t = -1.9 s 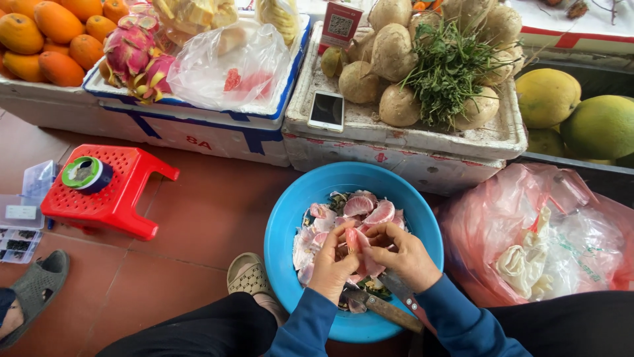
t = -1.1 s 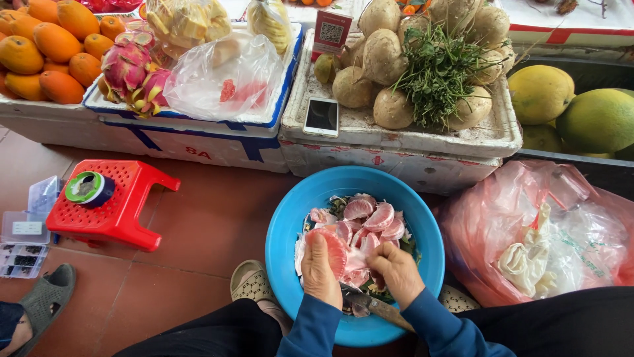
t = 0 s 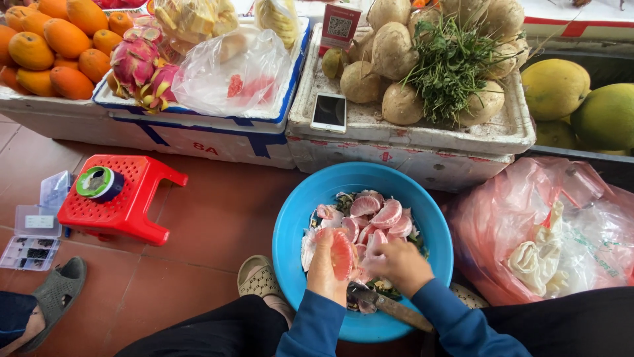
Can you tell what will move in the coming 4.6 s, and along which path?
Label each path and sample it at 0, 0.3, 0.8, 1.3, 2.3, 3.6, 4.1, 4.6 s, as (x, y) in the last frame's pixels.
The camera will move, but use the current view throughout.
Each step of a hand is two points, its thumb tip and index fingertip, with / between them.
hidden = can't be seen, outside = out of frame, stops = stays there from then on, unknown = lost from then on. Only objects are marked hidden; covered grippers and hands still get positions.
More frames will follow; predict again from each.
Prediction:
peeled pink pomelo segment: (340, 254) (336, 243) (360, 251) (366, 254) (370, 262) (347, 255) (326, 256) (342, 257)
left hand: (330, 232)/(345, 233) (338, 235)/(329, 231) (356, 245)/(345, 235) (367, 250)/(354, 243) (372, 249)/(375, 246) (330, 233)/(332, 229) (318, 232)/(319, 228) (337, 235)/(337, 230)
right hand: (372, 262)/(375, 250) (360, 272)/(362, 255) (376, 242)/(379, 241) (386, 240)/(385, 242) (375, 251)/(379, 254) (362, 262)/(360, 261) (400, 230)/(402, 238) (386, 241)/(392, 241)

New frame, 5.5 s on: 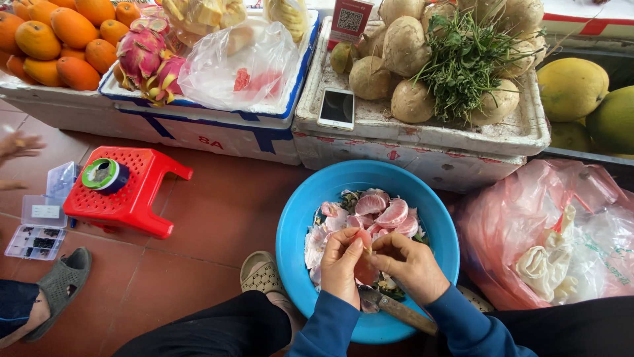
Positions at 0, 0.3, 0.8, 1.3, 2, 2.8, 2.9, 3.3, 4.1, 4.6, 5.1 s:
peeled pink pomelo segment: (364, 257) (366, 262) (357, 260) (357, 260) (358, 260) (345, 253) (346, 253) (356, 255) (354, 256) (355, 254) (360, 259)
left hand: (359, 240)/(357, 232) (364, 243)/(359, 237) (353, 238)/(349, 232) (351, 238)/(353, 232) (355, 240)/(354, 230) (341, 233)/(343, 227) (340, 233)/(343, 227) (355, 237)/(354, 228) (349, 236)/(352, 228) (350, 235)/(353, 228) (358, 239)/(357, 232)
right hand: (368, 262)/(371, 255) (375, 254)/(379, 256) (371, 272)/(377, 267) (372, 264)/(372, 264) (365, 271)/(370, 272) (367, 271)/(378, 267) (370, 274)/(377, 265) (363, 272)/(367, 273) (369, 267)/(378, 276) (366, 272)/(364, 272) (372, 272)/(367, 274)

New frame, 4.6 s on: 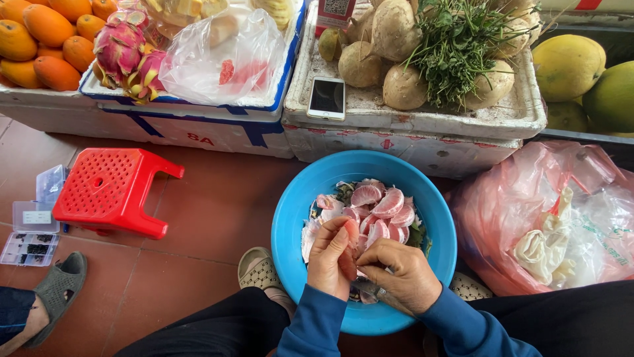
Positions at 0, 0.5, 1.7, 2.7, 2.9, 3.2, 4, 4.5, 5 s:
peeled pink pomelo segment: (350, 248) (356, 252) (320, 241) (326, 235) (327, 236) (327, 235) (342, 246) (333, 236) (324, 235)
knife with wooden handle: (382, 296) hidden (370, 275) (369, 278) (370, 277) (367, 277) (366, 255) (368, 278) (361, 276)
left hand: (344, 229)/(347, 221) (352, 232)/(351, 224) (307, 219)/(318, 215) (301, 214)/(325, 220) (302, 215)/(323, 218) (300, 218)/(314, 214) (322, 221)/(328, 215) (307, 221)/(324, 203) (303, 226)/(311, 211)
right hand: (361, 266)/(359, 266) (367, 265)/(362, 267) (380, 292)/(363, 255) (375, 300)/(373, 249) (375, 298)/(375, 248) (370, 297)/(373, 249) (384, 273)/(375, 236) (380, 307)/(378, 246) (364, 299)/(373, 242)

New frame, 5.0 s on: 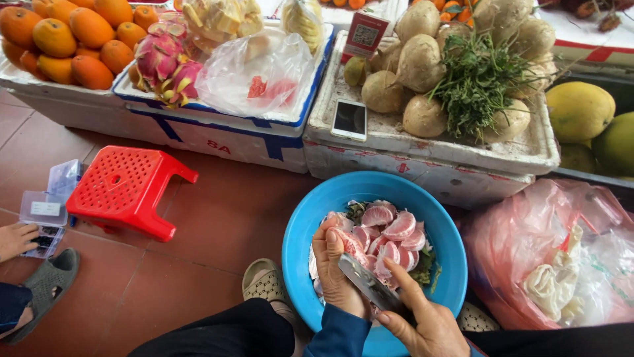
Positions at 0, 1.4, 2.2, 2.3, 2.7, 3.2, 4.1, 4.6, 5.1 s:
peeled pink pomelo segment: (348, 248) (359, 254) (365, 258) (368, 258) (371, 260) (380, 270) (377, 281) (375, 275) (373, 280)
knife with wooden handle: (379, 293) (383, 298) (384, 289) (383, 284) (385, 288) (387, 285) (476, 275) (398, 297) (394, 299)
left hand: (329, 237)/(335, 224) (335, 236)/(349, 221) (355, 242)/(365, 225) (360, 244)/(370, 228) (357, 240)/(371, 225) (373, 246)/(387, 230) (374, 254)/(388, 234) (367, 247)/(384, 242) (371, 251)/(382, 247)
right hand: (381, 316)/(391, 260) (403, 326)/(393, 270) (391, 315)/(395, 254) (391, 313)/(395, 252) (392, 314)/(398, 256) (400, 316)/(402, 256) (482, 289)/(457, 252) (411, 328)/(402, 272) (405, 324)/(398, 273)

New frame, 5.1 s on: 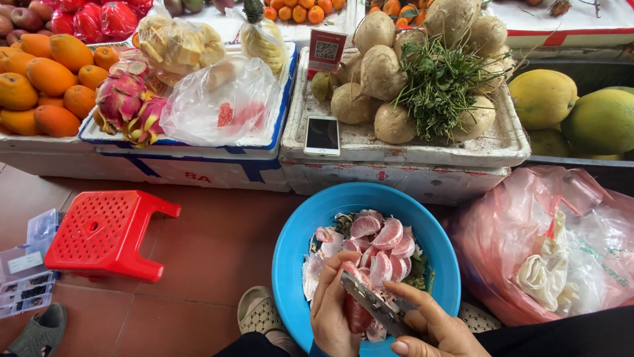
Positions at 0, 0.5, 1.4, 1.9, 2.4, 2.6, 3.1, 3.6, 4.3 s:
peeled pink pomelo segment: (357, 298) (373, 313) (345, 298) (333, 267) (325, 252) (333, 229) (292, 110) (249, 100) (227, 120)
knife with wooden handle: (382, 312) (377, 300) (468, 258) hidden hidden hidden hidden hidden hidden
clear plastic bag holding pomelo flesh: (221, 101) (221, 101) (221, 101) (221, 101) (221, 101) (221, 101) (221, 101) (233, 107) (242, 97)
left hand: (351, 269)/(362, 262) (371, 277)/(384, 274) (337, 269)/(350, 262) (318, 259)/(313, 233) (317, 242)/(312, 232) (324, 222)/(321, 212) (251, 107)/(254, 108) (197, 128)/(188, 115) (179, 117)/(182, 118)
right hand: (394, 339)/(384, 284) (394, 335)/(384, 291) (462, 272)/(437, 249) unknown

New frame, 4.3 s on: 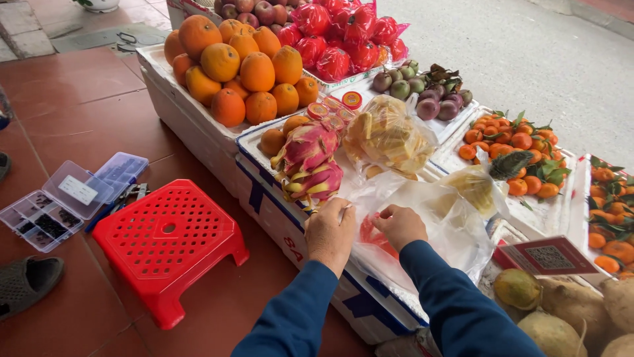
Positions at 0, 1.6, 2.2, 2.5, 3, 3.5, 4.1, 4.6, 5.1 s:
clear plastic bag holding pomelo flesh: (416, 228) (423, 249) stops

